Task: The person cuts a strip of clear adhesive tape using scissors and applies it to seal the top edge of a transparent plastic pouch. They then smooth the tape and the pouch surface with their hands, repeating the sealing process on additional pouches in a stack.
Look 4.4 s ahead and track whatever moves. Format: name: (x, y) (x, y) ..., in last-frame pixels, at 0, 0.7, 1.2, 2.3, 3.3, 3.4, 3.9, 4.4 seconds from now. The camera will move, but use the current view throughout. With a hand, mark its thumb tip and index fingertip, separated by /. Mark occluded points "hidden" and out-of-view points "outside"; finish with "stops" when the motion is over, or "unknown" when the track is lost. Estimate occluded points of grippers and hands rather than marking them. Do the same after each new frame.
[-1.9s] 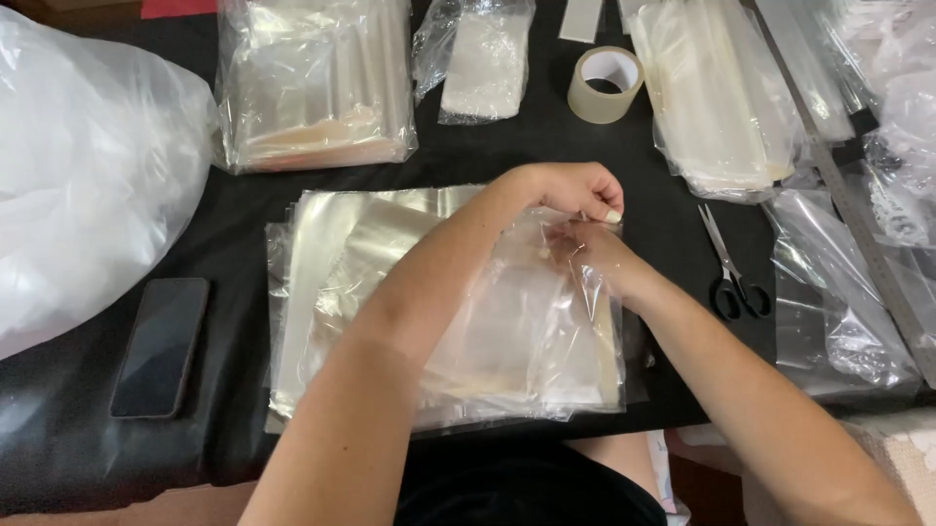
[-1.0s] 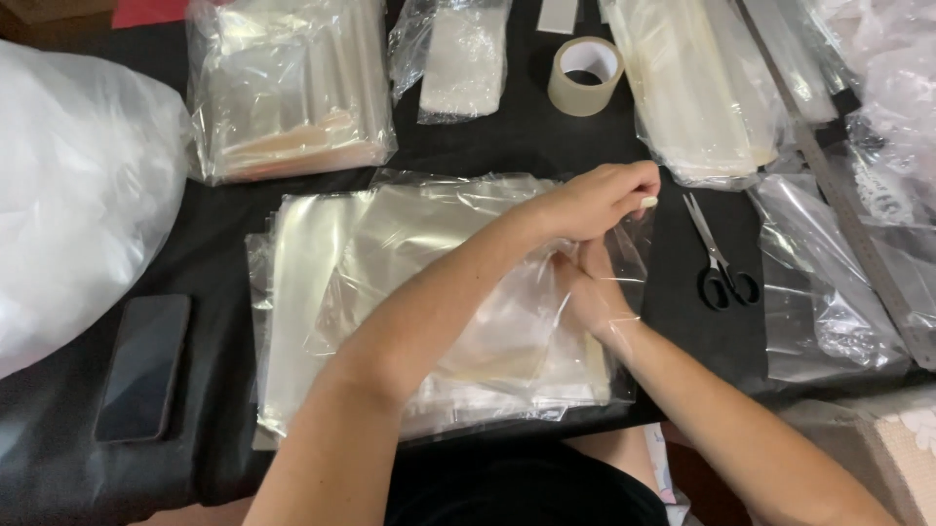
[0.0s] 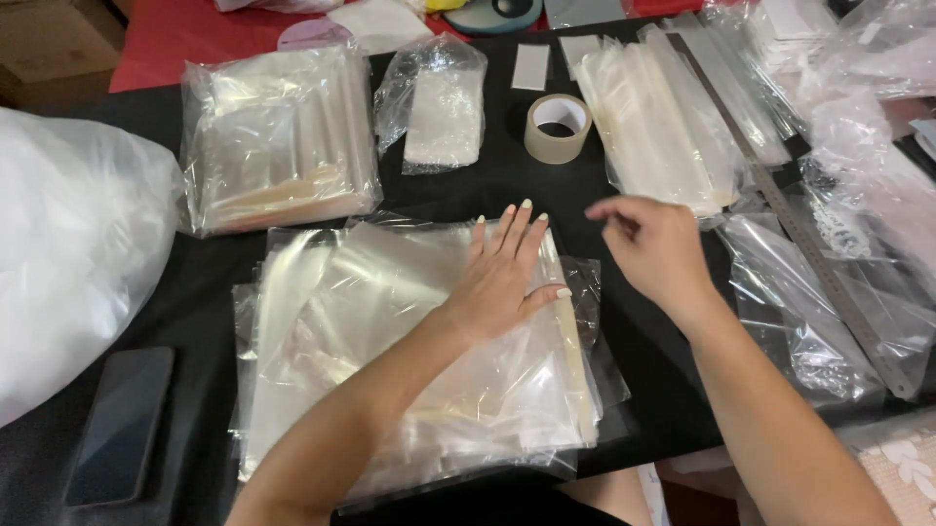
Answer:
roll of clear packing tape: (557, 129) (523, 173) (527, 237) (491, 272) (473, 296) (474, 296) (479, 323) (478, 325)
black-handled scissors: (673, 307) (673, 307) (673, 307) (673, 307) (673, 307) (673, 307) (673, 307) (689, 295)
clear plastic pouch filled with sleeves: (431, 321) (409, 323) stops
left hand: (568, 285)/(543, 220) (446, 230)/(470, 190) (483, 274)/(471, 233) (447, 270)/(463, 301) (464, 236)/(473, 248) (470, 240)/(476, 248) (491, 268)/(489, 276) (481, 267)/(475, 273)
right hand: (612, 224)/(592, 218) (560, 210)/(551, 192) (564, 293)/(552, 287) (551, 320)/(535, 299) (485, 325)/(498, 313) (483, 320)/(498, 308) (646, 285)/(640, 265) (703, 320)/(721, 303)

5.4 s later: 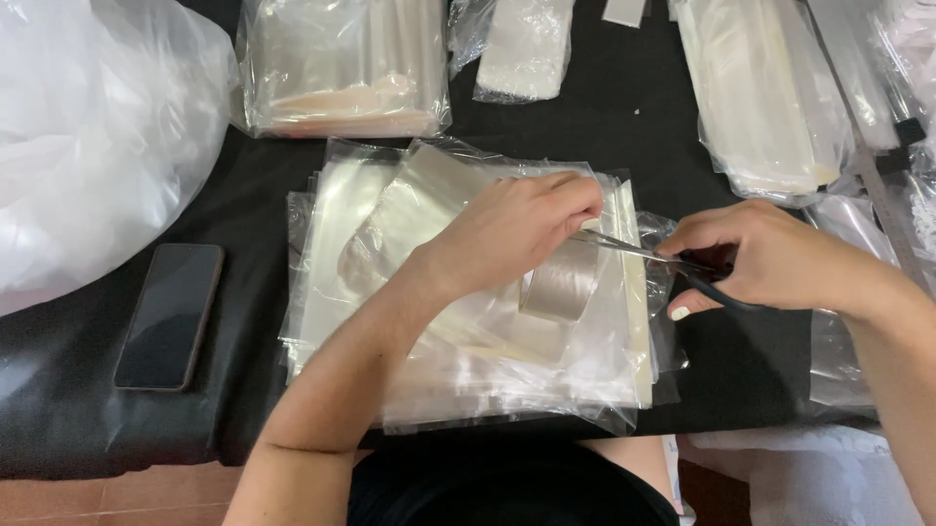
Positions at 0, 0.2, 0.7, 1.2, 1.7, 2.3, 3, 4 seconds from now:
black-handled scissors: (679, 263) (675, 263) (667, 259) (659, 257) (712, 210) (722, 252) stops
strip of clear tape: hidden hidden hidden (657, 163) (611, 144) (602, 103) stops
left hand: (583, 215)/(574, 223) (588, 216)/(574, 223) (587, 214)/(577, 225) (575, 266)/(634, 158) (570, 236)/(599, 138) (563, 222)/(587, 111) stops
right hand: (673, 320)/(653, 270) (671, 323)/(653, 270) (654, 319)/(630, 273) (658, 311)/(641, 270) (713, 246)/(733, 209) (621, 233)/(627, 221) (594, 227)/(593, 219) (595, 228)/(594, 222)

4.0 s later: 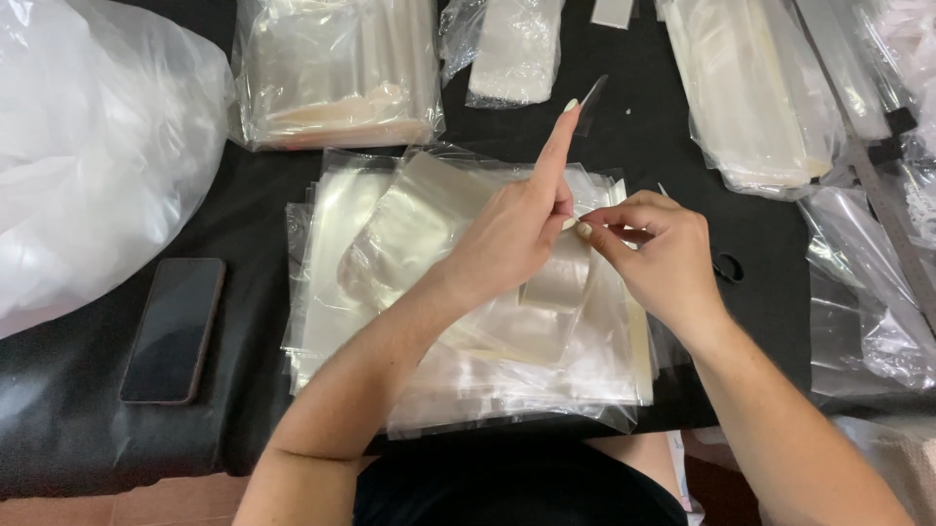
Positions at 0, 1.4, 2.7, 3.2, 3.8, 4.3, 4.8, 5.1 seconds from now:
roll of clear packing tape: (557, 267) (559, 267) (681, 154) stops
strip of clear tape: (589, 104) (589, 104) (641, 180) (641, 229) (649, 148) (645, 149) (649, 158) (658, 168)
left hand: (557, 222)/(574, 115) (556, 221)/(573, 114) (586, 244)/(611, 193) (592, 284)/(620, 239) (607, 407)/(614, 384) (590, 412)/(594, 389) (555, 417)/(544, 380) (368, 280)/(333, 244)
right hand: (585, 227)/(584, 221) (603, 216)/(585, 215) (659, 152)/(651, 146) (649, 229)/(655, 221) (651, 219)/(656, 153) (655, 202)/(661, 155) (673, 212)/(670, 160) (659, 215)/(667, 170)

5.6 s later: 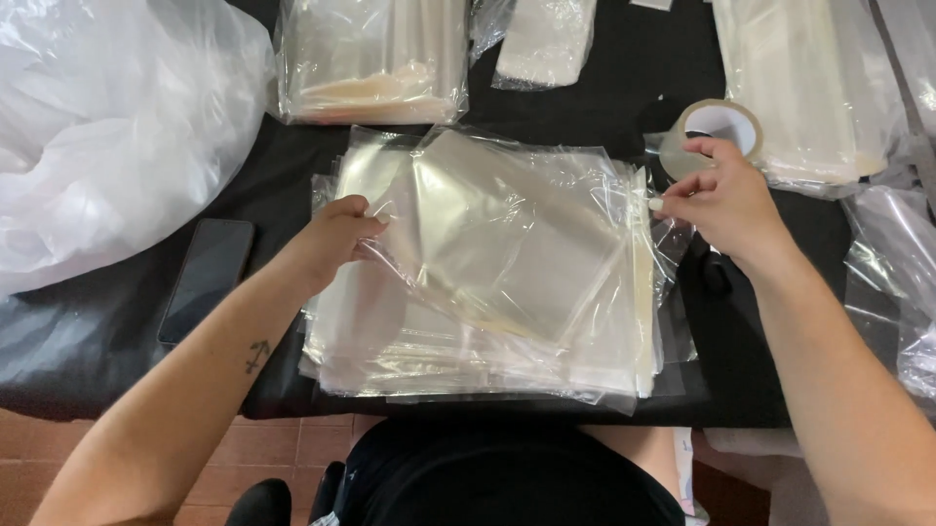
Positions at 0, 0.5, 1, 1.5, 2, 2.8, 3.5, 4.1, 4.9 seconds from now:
clear plastic pouch filled with sleeves: (505, 238) (515, 245) (537, 227) (554, 237) (556, 231) (557, 233) (553, 235) (556, 233) (543, 227)
strip of clear tape: (665, 143) (725, 168) (694, 283) (686, 283) (677, 318) (671, 318) (655, 332) (668, 340) (593, 345)
left hand: (383, 225)/(347, 226) (379, 154)/(368, 139) (469, 89)/(488, 66) (440, 323)/(466, 319) (459, 366)/(481, 360) (429, 356)/(452, 348) (427, 349)/(434, 318) (454, 354)/(457, 344) (403, 290)/(421, 292)
right hand: (663, 206)/(682, 150) (687, 241)/(746, 171) (661, 320)/(716, 292) (697, 333)/(709, 296) (684, 339)/(714, 332) (679, 343)/(710, 340) (668, 350)/(667, 353) (677, 351)/(686, 358) (606, 379)/(618, 376)

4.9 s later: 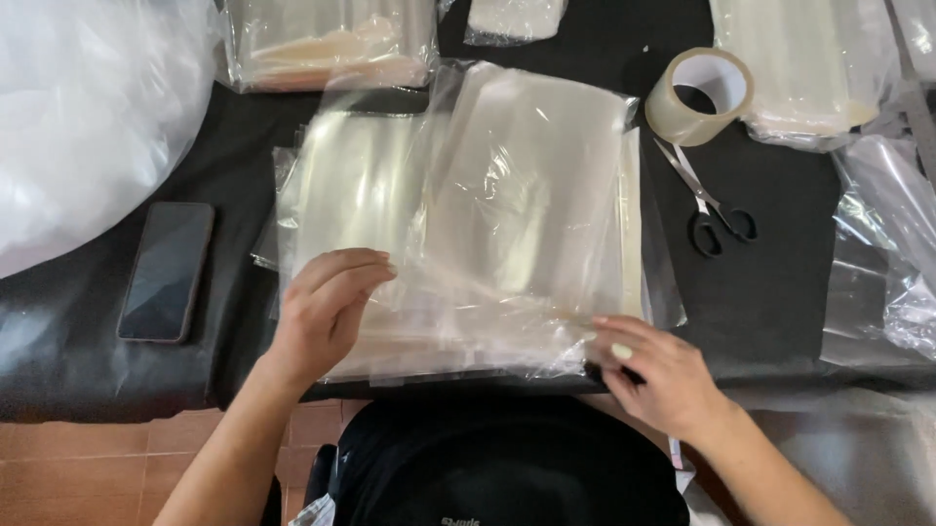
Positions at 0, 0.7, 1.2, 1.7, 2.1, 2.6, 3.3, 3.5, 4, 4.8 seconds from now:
strip of clear tape: (579, 319) (630, 316) (661, 319) (685, 316) (676, 270) (654, 249) (607, 39) (510, 35) (490, 62) (488, 66)
left hand: (374, 274)/(394, 275) (397, 321)/(407, 323) (419, 339)/(414, 314) (395, 305)/(414, 303) (389, 268)/(396, 267) (385, 268)/(383, 235) (566, 299)/(539, 238) (567, 299)/(541, 241) (564, 294)/(534, 236) (564, 281)/(508, 218)
right hand: (594, 352)/(605, 349) (629, 348)/(665, 331) (653, 357)/(710, 330) (679, 346)/(724, 329) (659, 300)/(708, 292) (636, 290)/(677, 262) (567, 153)/(602, 75) (476, 133)/(521, 56) (469, 150)/(503, 79) (463, 153)/(501, 84)

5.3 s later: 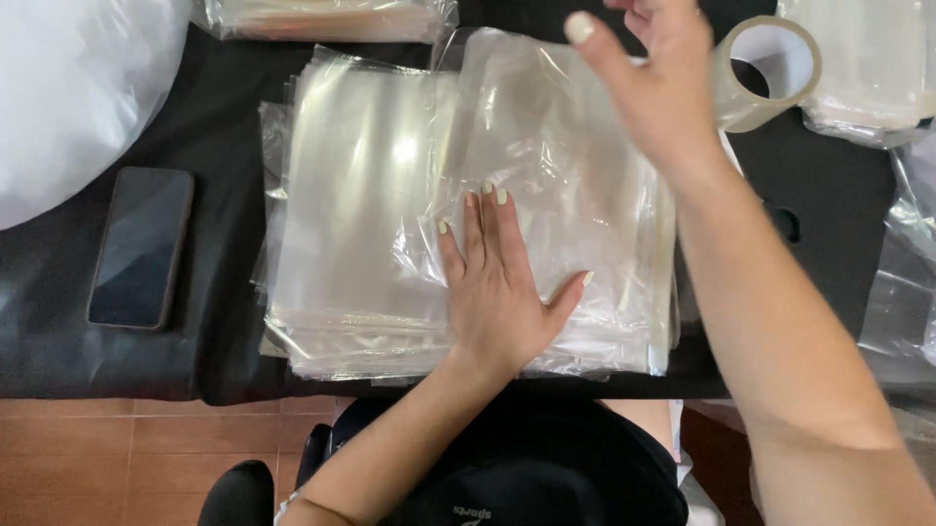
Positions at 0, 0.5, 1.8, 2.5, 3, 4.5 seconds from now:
strip of clear tape: (534, 116) (552, 225) (535, 243) (535, 237) (538, 228) hidden
left hand: (585, 275)/(501, 196) (584, 274)/(495, 203) (582, 272)/(489, 205) (583, 275)/(495, 203) (583, 273)/(497, 199) (543, 69)/(528, 36)
right hand: (580, 23)/outside (555, 233)/(562, 239) (537, 261)/(550, 239) (534, 264)/(557, 230) (550, 169)/(588, 159) (545, 64)/(570, 44)

